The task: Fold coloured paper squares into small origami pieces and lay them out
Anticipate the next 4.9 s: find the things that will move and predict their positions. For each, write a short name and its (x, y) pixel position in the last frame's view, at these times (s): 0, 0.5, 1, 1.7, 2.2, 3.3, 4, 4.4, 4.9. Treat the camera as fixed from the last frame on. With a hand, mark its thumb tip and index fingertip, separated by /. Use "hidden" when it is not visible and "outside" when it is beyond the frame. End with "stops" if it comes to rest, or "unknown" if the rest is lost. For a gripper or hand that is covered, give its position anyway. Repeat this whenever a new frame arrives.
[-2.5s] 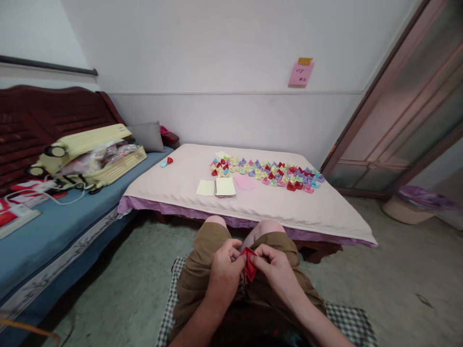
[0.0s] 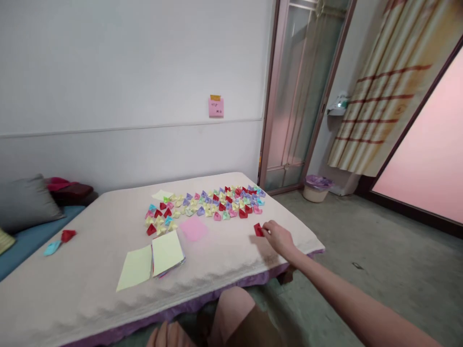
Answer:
red origami piece: (258, 229) (267, 207) stops
pink paper square: (193, 229) (193, 229) (193, 229) (192, 228) (200, 230) (186, 251) (177, 262) stops
pink paper square: hidden hidden hidden hidden (180, 235) (180, 235) (180, 235) (182, 229) (181, 271)
right hand: (262, 229)/(263, 229) (267, 206)/(269, 203) (239, 222)/(240, 221) (190, 242)/(189, 236) (205, 222)/(206, 218) (194, 245)/(193, 241) (194, 244)/(193, 239) (192, 238)/(192, 233) (199, 262)/(198, 260)

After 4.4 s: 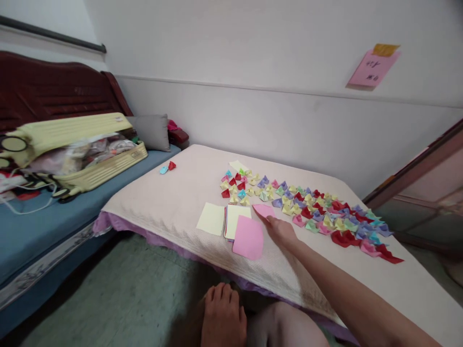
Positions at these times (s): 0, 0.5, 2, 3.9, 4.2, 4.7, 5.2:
pink paper square: (263, 210) (304, 280) hidden hidden hidden hidden hidden
left hand: (241, 305)/(238, 296) (243, 313)/(243, 309) unknown
right hand: (265, 223)/(265, 218) (304, 272)/(294, 264) unknown

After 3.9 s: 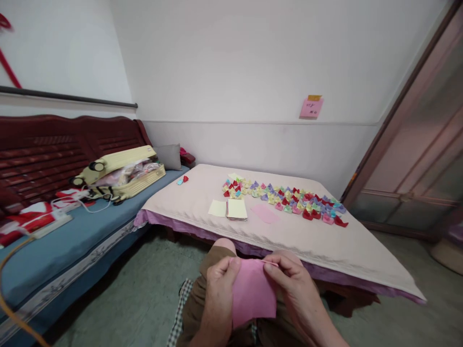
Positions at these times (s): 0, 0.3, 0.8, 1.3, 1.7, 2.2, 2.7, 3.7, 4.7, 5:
pink paper square: (253, 290) (256, 295) (256, 303) (256, 288) (255, 280) (255, 286) (255, 299) (254, 282) (260, 278) (257, 277)
left hand: (242, 257)/(244, 274) (250, 267)/(247, 275) (241, 257)/(239, 275) unknown
right hand: (264, 262)/(265, 267) (267, 261)/(269, 276) (266, 261)/(269, 278) (265, 258)/(270, 274) (265, 259)/(270, 276) (266, 256)/(277, 279) (275, 277)/(266, 258) (269, 276)/(268, 280) (269, 259)/(270, 269) (269, 263)/(273, 271)

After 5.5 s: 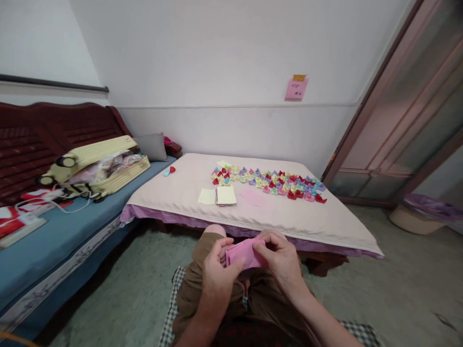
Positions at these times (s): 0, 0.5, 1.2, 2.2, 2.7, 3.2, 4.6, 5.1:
pink paper square: (245, 255) (245, 261) (245, 261) (247, 269) (242, 251) (246, 252) (248, 255) (237, 253)
left hand: (242, 258)/(234, 242) (234, 249)/(230, 244) (233, 249)/(229, 244) (234, 267)/(243, 243) (230, 259)/(237, 238) (234, 261)/(240, 239) (245, 263)/(237, 231) (235, 247)/(236, 253)
right hand: (256, 242)/(259, 249) (253, 243)/(260, 236) (254, 243)/(259, 236) (254, 246)/(255, 237) (265, 242)/(263, 227) (251, 258)/(247, 243) (254, 252)/(258, 228) (258, 253)/(259, 235)

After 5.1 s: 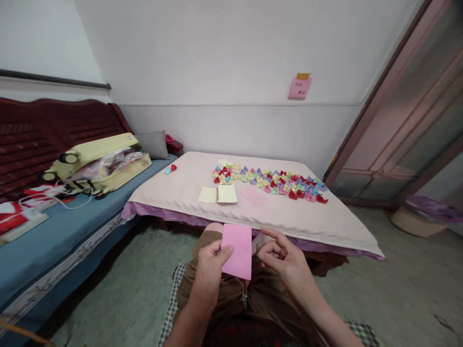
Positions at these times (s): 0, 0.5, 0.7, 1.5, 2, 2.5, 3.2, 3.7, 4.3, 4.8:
pink paper square: (237, 251) (244, 253) (246, 251) (249, 246) (251, 247) (252, 255) (242, 248) (244, 253) (247, 241) (245, 243)
left hand: (236, 245)/(236, 251) (238, 250)/(238, 254) (239, 252)/(239, 253) (238, 253)/(235, 260) (243, 256)/(234, 256) (245, 261)/(236, 240) (252, 258)/(252, 257) (238, 248)/(237, 260) (250, 260)/(242, 250) (249, 263)/(243, 251)
right hand: (258, 251)/(259, 234) (252, 251)/(258, 264) (254, 250)/(256, 258) (264, 257)/(266, 263) (264, 252)/(271, 253) (264, 254)/(268, 263) (254, 255)/(257, 264) (251, 259)/(259, 272) (262, 245)/(260, 268) (261, 254)/(257, 266)

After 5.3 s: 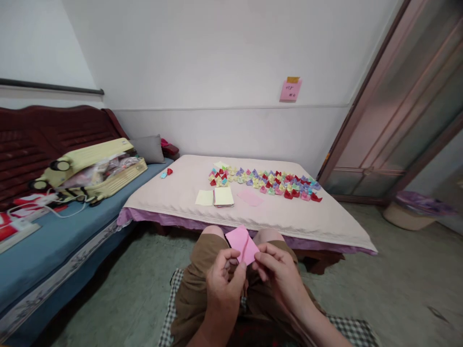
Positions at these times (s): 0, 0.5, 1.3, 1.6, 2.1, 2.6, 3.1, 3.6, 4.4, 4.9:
pink paper square: (242, 246) (233, 248) (243, 252) (241, 246) (239, 246) (240, 246) (240, 247) (240, 248) (240, 248) (241, 241)
left hand: (244, 261)/(241, 257) (233, 253)/(228, 239) (238, 252)/(237, 241) (240, 257)/(239, 244) (244, 257)/(242, 244) (244, 258)/(242, 243) (252, 262)/(245, 247) (249, 260)/(244, 255) (230, 249)/(223, 244) (226, 252)/(225, 239)
right hand: (254, 252)/(254, 261) (255, 262)/(251, 249) (257, 270)/(248, 262) (255, 267)/(250, 264) (250, 250)/(256, 258) (250, 248)/(259, 258) (250, 249)/(258, 260) (250, 250)/(259, 252) (245, 265)/(250, 249) (259, 267)/(261, 239)

